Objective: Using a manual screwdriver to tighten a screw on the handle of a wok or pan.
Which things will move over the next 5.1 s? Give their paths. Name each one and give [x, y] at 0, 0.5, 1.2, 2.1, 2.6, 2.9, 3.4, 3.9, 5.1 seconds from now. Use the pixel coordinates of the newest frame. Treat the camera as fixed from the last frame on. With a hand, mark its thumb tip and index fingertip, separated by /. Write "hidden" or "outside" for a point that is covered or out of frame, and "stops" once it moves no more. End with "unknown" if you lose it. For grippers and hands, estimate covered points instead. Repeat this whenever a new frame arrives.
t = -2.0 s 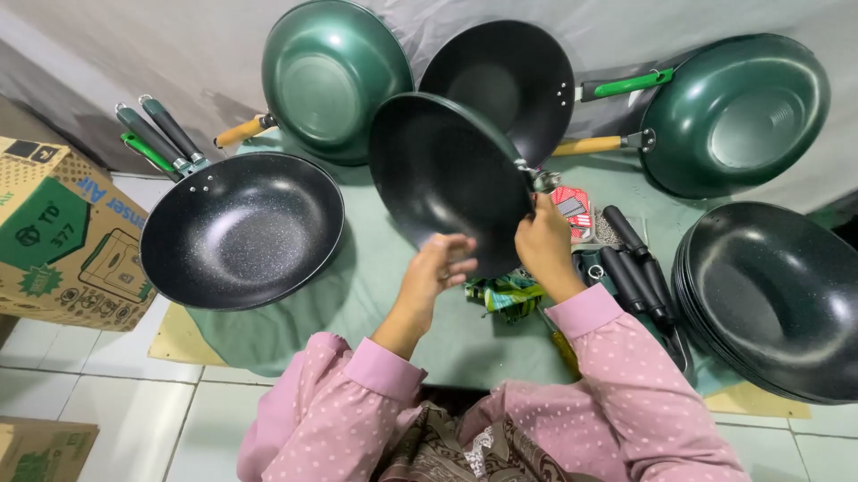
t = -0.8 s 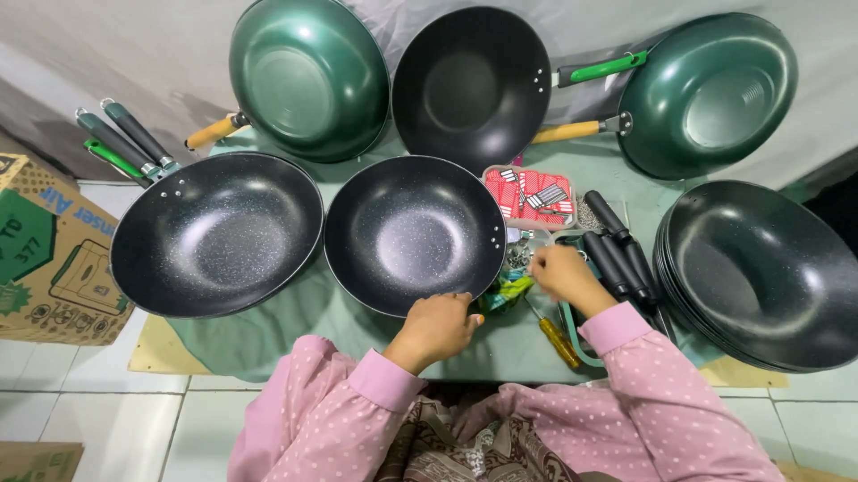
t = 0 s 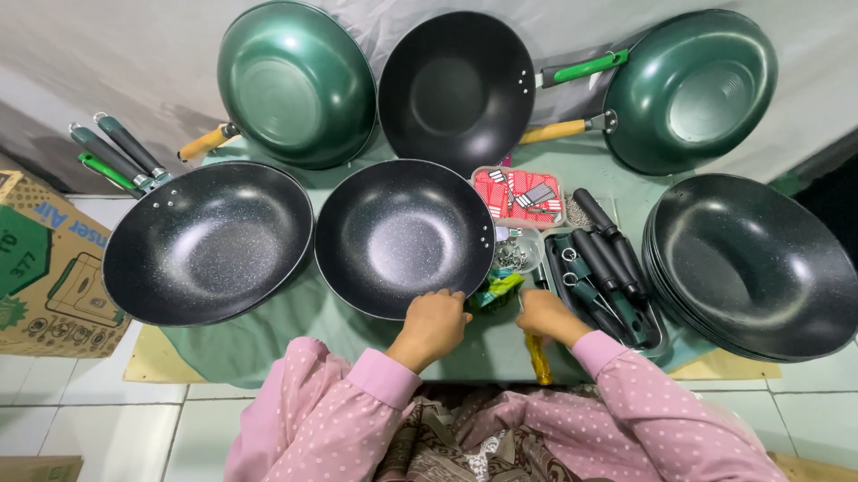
yellow-handled screwdriver: [531, 339] [519, 294] [432, 223] [441, 230] stops
left hand: [466, 318]/[456, 299] [508, 322]/[501, 305] [426, 245]/[421, 231] [426, 244]/[427, 230] [421, 243]/[424, 229] stops
right hand: [521, 324]/[529, 319] [514, 286]/[515, 278] [521, 210]/[521, 202] [498, 226]/[496, 226] stops

